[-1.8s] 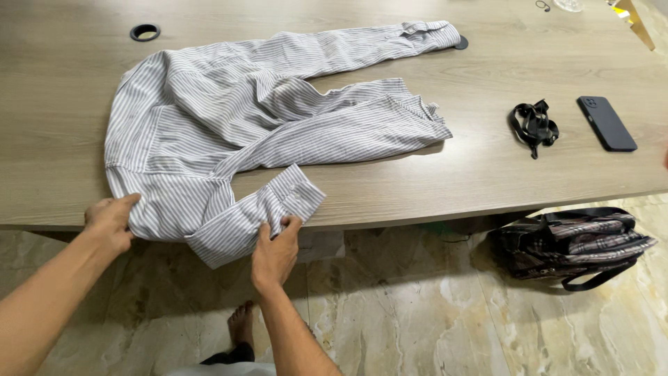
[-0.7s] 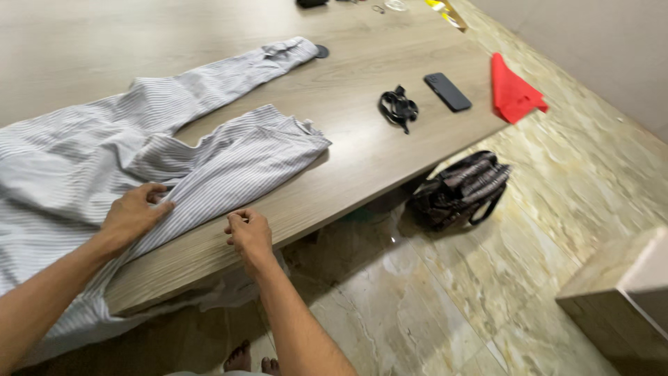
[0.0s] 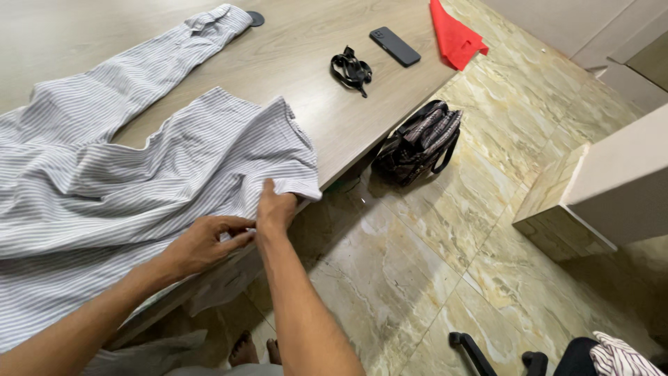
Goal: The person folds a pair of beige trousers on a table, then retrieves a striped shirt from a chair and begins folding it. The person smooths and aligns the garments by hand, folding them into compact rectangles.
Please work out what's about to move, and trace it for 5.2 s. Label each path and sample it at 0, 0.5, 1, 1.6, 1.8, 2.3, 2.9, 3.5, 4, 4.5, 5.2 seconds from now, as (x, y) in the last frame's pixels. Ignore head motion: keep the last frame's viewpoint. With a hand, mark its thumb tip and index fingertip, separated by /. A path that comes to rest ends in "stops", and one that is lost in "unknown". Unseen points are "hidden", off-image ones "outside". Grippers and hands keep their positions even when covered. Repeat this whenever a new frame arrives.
grey and white striped shirt: (130, 209) (175, 221) (127, 229) (139, 243) (136, 230) (142, 225) (139, 217) (142, 207) (126, 194) (137, 187) (135, 188)
left hand: (245, 232)/(252, 226) (182, 170)/(170, 150) (80, 141)/(91, 134) (55, 146)/(32, 135) (29, 139)/outside (22, 138)/outside outside (2, 208)/outside (60, 247)/(4, 252) outside outside
right hand: (266, 177)/(271, 190) (338, 263)/(331, 263) (243, 156)/(246, 148) (204, 106)/(217, 89) (202, 91)/(213, 74) (179, 73)/(184, 57) (222, 97)/(229, 80) (225, 107)/(233, 89) (216, 146)/(222, 125) (285, 147)/(298, 128) (311, 162)/(313, 161)

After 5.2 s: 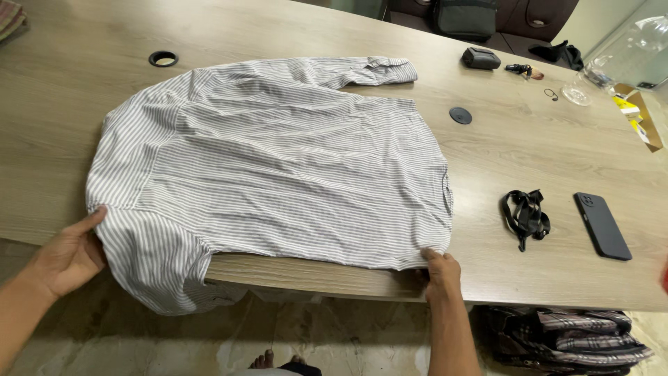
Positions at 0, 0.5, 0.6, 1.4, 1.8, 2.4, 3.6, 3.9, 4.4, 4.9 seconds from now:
left hand: (106, 213)/(115, 216) (99, 240)/(100, 240) (98, 251)/(97, 251) (265, 235)/(253, 203) (263, 243)/(252, 211) (281, 182)/(278, 157) (251, 90)/(248, 89) (245, 96)/(234, 82) (267, 97)/(261, 86) (305, 119)/(296, 101)
right hand: (424, 249)/(427, 250) (434, 255)/(434, 257) (436, 256)/(435, 260) (332, 234)/(351, 209) (441, 259)/(467, 247) (311, 182)/(324, 162) (368, 117)/(378, 106) (374, 118)/(385, 107) (364, 114)/(376, 105) (376, 118)/(383, 107)

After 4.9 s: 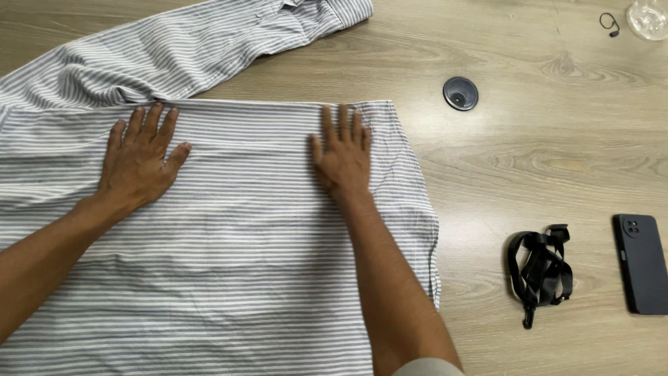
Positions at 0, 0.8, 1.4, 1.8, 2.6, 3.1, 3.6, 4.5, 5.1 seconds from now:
grey and white striped shirt: (167, 238) (167, 238) (167, 238) (167, 238) (167, 238) (167, 238) (167, 238) (159, 258) outside
left hand: (187, 149)/(173, 111) (117, 145)/(95, 108) (123, 163)/(110, 129) (202, 241)/(197, 198) (244, 327)/(242, 277) outside/(235, 362) outside outside outside
right hand: (312, 134)/(328, 106) (287, 169)/(304, 136) (304, 180)/(329, 154) (346, 232)/(366, 198) (365, 343)/(398, 301) outside/(293, 357) outside outside outside

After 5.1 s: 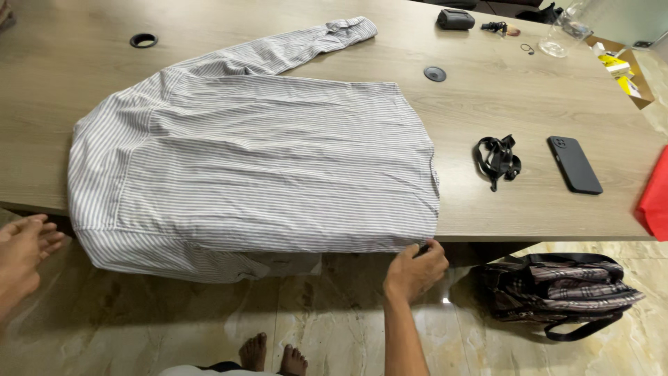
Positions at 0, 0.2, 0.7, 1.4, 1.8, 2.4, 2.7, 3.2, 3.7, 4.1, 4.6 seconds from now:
grey and white striped shirt: (261, 162) (252, 164) (243, 161) (257, 172) (257, 172) (256, 175) (256, 175) (248, 171) (248, 166) (250, 159) (250, 159)
left hand: (40, 218)/(43, 217) (33, 180)/(35, 180) (88, 164)/(76, 169) (76, 87)/(78, 85) (128, 63)/(136, 77) (162, 70)/(156, 79) (173, 65)/(167, 74) (195, 59)/(193, 68) (192, 55)/(187, 53) (212, 94)/(218, 80) (208, 94)/(212, 78)
right hand: (410, 245)/(422, 243) (333, 219)/(341, 208) (235, 198)/(256, 181) (236, 145)/(245, 139) (235, 99)/(251, 88) (234, 90)/(251, 77) (233, 90)/(250, 77) (234, 91)/(250, 79) (235, 92)/(252, 80) (255, 86)/(279, 79) (301, 94)/(323, 90)

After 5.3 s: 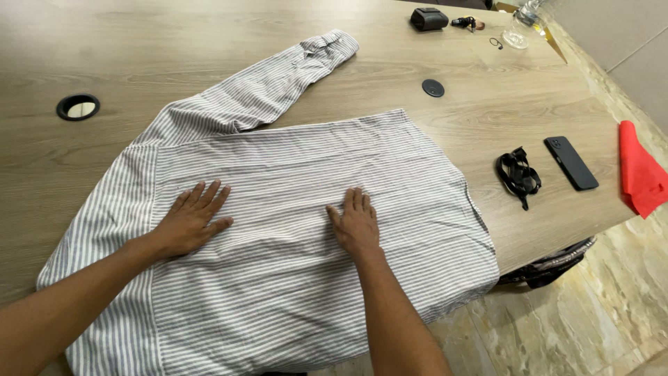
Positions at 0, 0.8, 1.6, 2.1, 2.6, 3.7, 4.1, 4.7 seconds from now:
grey and white striped shirt: (277, 230) (277, 230) (277, 230) (277, 230) (277, 230) (291, 239) (285, 234) (306, 249)
left hand: (230, 220)/(228, 188) (292, 195)/(277, 168) (293, 197)/(280, 169) (292, 195)/(279, 167) (291, 197)/(278, 168) outside outside outside
right hand: (329, 206)/(353, 188) (385, 156)/(391, 138) (387, 136)/(390, 119) (349, 156)/(349, 135) (426, 152)/(435, 138) (475, 275)/(481, 273) (465, 261)/(461, 265) (495, 282)/(493, 280)

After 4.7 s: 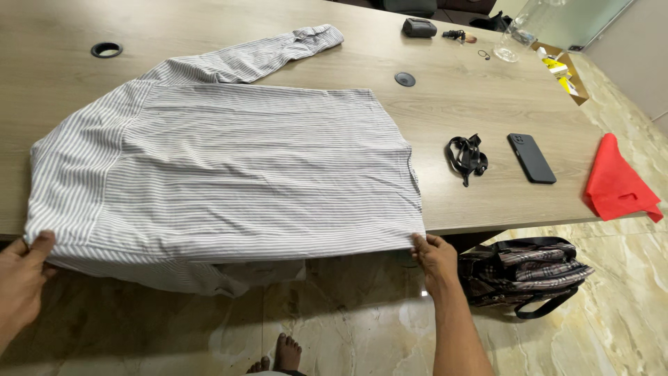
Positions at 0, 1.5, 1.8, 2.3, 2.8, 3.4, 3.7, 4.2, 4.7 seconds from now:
grey and white striped shirt: (240, 170) (245, 141) (249, 140) (232, 140) (218, 146) (220, 150) (236, 158) (217, 163) (173, 173)
left hand: (48, 234)/(54, 238) (90, 151)/(84, 148) (94, 150)/(85, 146) (87, 206)/(89, 208) (126, 243)/(103, 230) (94, 218)/(113, 215) (85, 218)/(109, 216) (84, 277)/(111, 268) (28, 252)/(60, 262)
right hand: (415, 235)/(417, 236) (390, 150)/(396, 150) (381, 149)/(392, 146) (272, 201)/(274, 196) (214, 289)/(219, 281) (145, 294)/(183, 255) (134, 299)/(157, 271) (147, 234)/(153, 232) (24, 366)/(75, 325)

